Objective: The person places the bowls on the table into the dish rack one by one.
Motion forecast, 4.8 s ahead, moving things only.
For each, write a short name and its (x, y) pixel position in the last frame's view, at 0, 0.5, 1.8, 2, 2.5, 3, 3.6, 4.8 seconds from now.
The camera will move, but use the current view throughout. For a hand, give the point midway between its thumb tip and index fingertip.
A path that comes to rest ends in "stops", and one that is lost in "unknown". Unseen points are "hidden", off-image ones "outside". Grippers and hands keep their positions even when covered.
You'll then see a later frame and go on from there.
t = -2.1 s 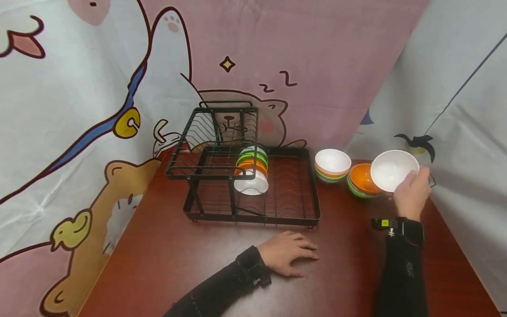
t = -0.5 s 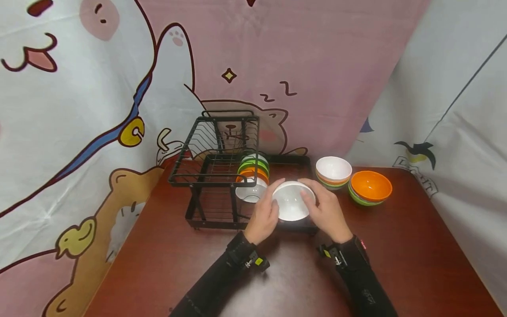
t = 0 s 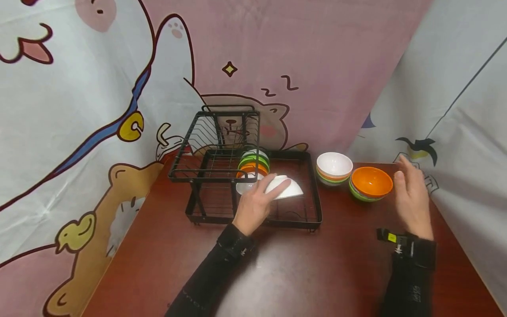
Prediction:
white bowl: (285, 187) (274, 189) (263, 187) (262, 186) (261, 186) (252, 188) stops
orange bowl: (371, 181) (371, 181) (371, 181) (371, 181) (371, 181) (371, 181) (371, 181) (402, 181)
left hand: (277, 189) (271, 191) (263, 193) (264, 190) (260, 190) (294, 204) (319, 274) (319, 275)
right hand: (401, 165) (416, 194) (414, 203) stops

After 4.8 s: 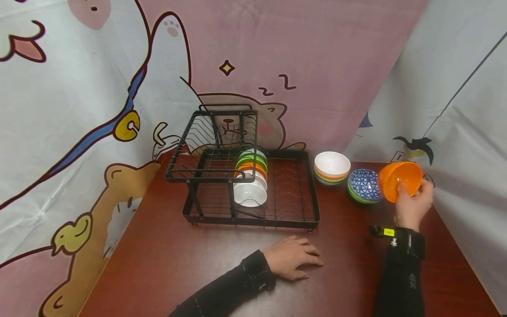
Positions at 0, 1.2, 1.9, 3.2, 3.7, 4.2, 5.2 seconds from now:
orange bowl: (399, 180) (293, 198) (276, 200) hidden (250, 201) stops
left hand: (317, 275) (282, 188) (273, 195) (269, 202) (312, 259) (313, 274) unknown
right hand: (412, 180) (302, 183) (406, 165) (398, 205) stops

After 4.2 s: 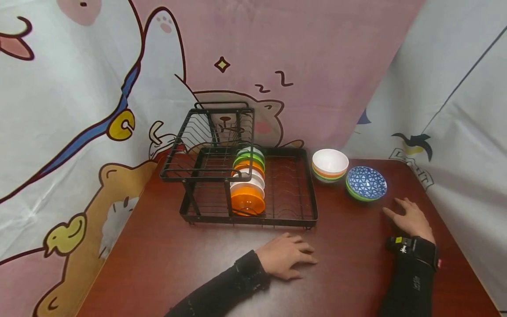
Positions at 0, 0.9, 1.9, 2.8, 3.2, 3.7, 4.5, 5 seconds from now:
blue patterned bowl: (366, 181) (366, 181) (366, 180) (389, 167) (367, 152) (282, 151) (280, 162) (281, 160)
right hand: (396, 204) (396, 203) (389, 179) (397, 170) (381, 152) (290, 145) (283, 154) (288, 153)

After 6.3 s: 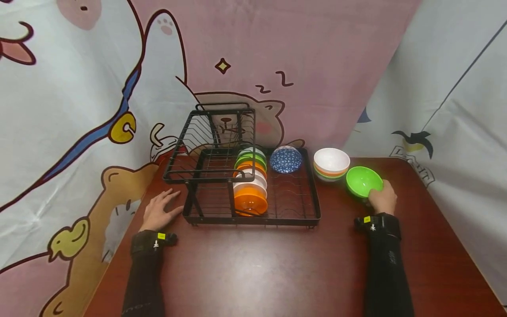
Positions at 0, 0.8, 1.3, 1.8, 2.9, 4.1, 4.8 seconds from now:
green bowl: (364, 181) (368, 159) (316, 140) (286, 156) (282, 169) stops
right hand: (379, 187) (383, 156) (336, 133) (295, 148) (286, 162) (337, 131) (340, 155)

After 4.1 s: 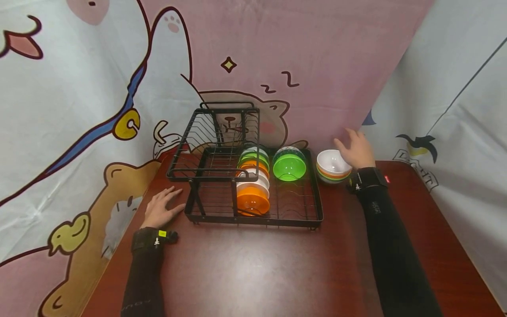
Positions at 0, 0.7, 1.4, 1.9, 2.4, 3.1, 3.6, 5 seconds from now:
white bowl: (334, 162) (331, 161) (333, 160) (360, 140) (377, 147) (364, 151) (300, 153) (283, 173)
right hand: (341, 133) (344, 157) (348, 147) (373, 131) (380, 137) (374, 143) (312, 141) (285, 173)

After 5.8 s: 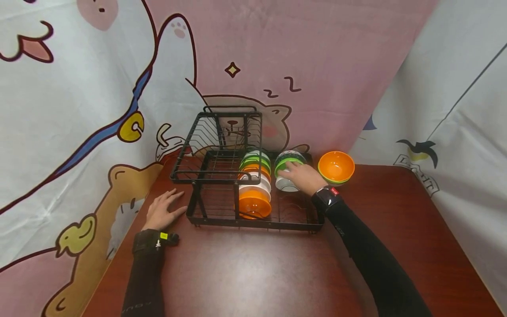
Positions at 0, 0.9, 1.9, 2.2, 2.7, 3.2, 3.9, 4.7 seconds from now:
orange bowl: (337, 166) (337, 166) (337, 166) (337, 166) (336, 166) (342, 158) (352, 161) (292, 175)
right hand: (286, 177) (285, 174) (351, 148) (348, 159) (348, 165) (357, 150) (358, 150) (294, 166)

